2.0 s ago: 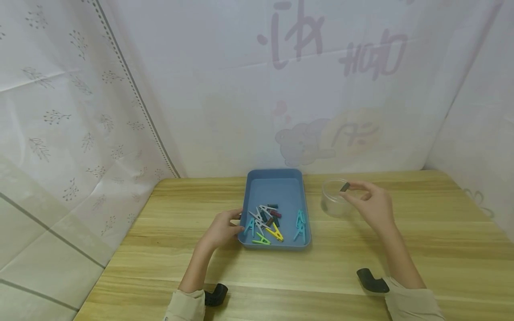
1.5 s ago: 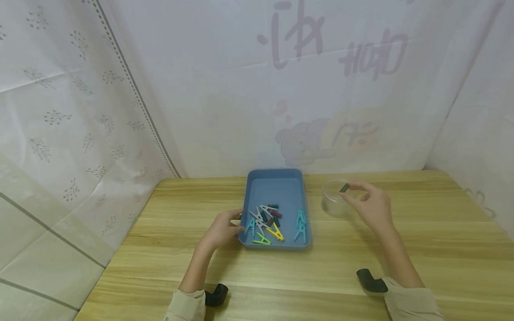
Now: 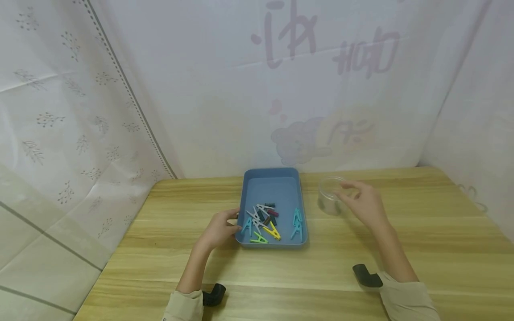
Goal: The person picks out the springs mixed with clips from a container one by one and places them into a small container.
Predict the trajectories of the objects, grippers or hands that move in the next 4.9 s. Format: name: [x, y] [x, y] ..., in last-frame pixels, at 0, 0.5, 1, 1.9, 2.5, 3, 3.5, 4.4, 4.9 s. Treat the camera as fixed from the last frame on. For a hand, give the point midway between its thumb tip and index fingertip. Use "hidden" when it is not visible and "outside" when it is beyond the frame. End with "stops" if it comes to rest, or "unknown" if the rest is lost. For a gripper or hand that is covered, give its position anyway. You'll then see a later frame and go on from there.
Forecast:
right hand: [348, 189] [349, 186] [346, 186] [334, 188] [326, 191] [321, 194] [314, 193] [304, 194] [297, 197]

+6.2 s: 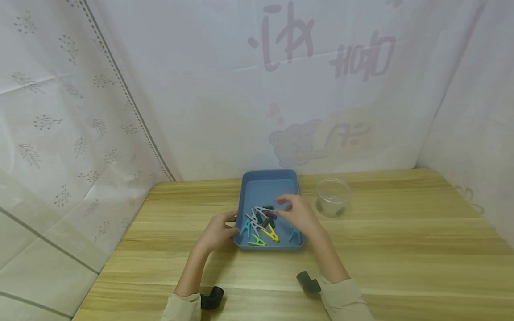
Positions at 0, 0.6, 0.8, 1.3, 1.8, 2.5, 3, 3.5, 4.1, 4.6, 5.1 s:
dark red spring: [271, 215] [271, 215] [271, 215] [271, 215] [272, 215] [270, 212] [268, 210] [268, 210] [268, 208] [268, 206] [271, 203]
right hand: [284, 207] [284, 211] [283, 211] [284, 216] [285, 219] [283, 216] [281, 213] [281, 212] [282, 211] [283, 208] [284, 205]

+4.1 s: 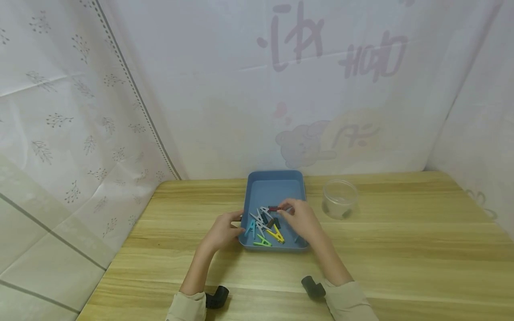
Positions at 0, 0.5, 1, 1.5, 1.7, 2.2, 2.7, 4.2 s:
dark red spring: [274, 209] [274, 206] [277, 204] [281, 203] [283, 202] [290, 199] [293, 196] [312, 189]
right hand: [287, 212] [289, 209] [290, 206] [294, 205] [297, 204] [304, 202] [308, 198] [328, 191]

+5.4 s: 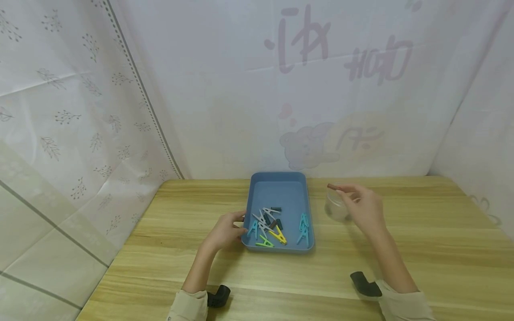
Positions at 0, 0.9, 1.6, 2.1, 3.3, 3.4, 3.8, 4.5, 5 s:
dark red spring: [333, 186] [342, 186] [346, 187] [344, 190] [340, 196] stops
right hand: [348, 190] [359, 189] [363, 191] [361, 193] [356, 195] [356, 194] [357, 192] [358, 191] [353, 187]

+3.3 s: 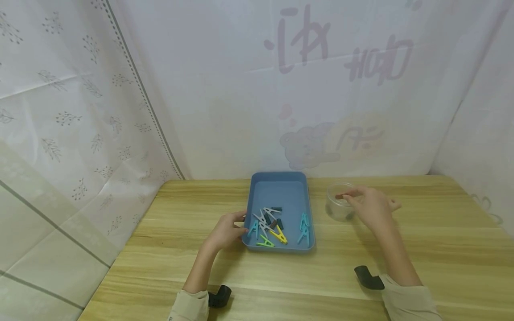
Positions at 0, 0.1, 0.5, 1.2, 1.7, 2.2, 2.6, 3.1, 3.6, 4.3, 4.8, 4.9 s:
right hand: [357, 195] [357, 194] [357, 192] [358, 190] [353, 187] [340, 188] [325, 190] [312, 196] [303, 202] [295, 212] [291, 219] [291, 220]

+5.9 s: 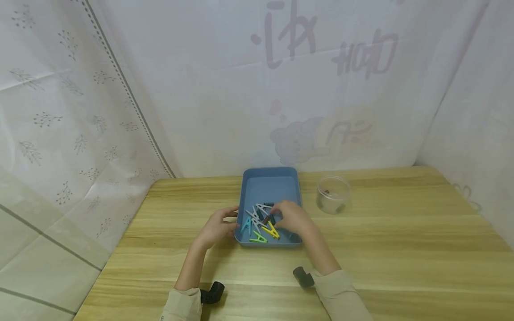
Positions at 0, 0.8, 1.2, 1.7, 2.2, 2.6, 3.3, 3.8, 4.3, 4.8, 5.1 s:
dark green spring: [272, 219] [271, 215] [270, 214] [272, 210] [273, 207] [273, 206] [275, 201] [279, 200] [283, 199] [288, 198] [292, 197]
right hand: [282, 223] [281, 219] [280, 216] [282, 212] [282, 210] [283, 208] [284, 203] [288, 201] [293, 201] [298, 199] [302, 198]

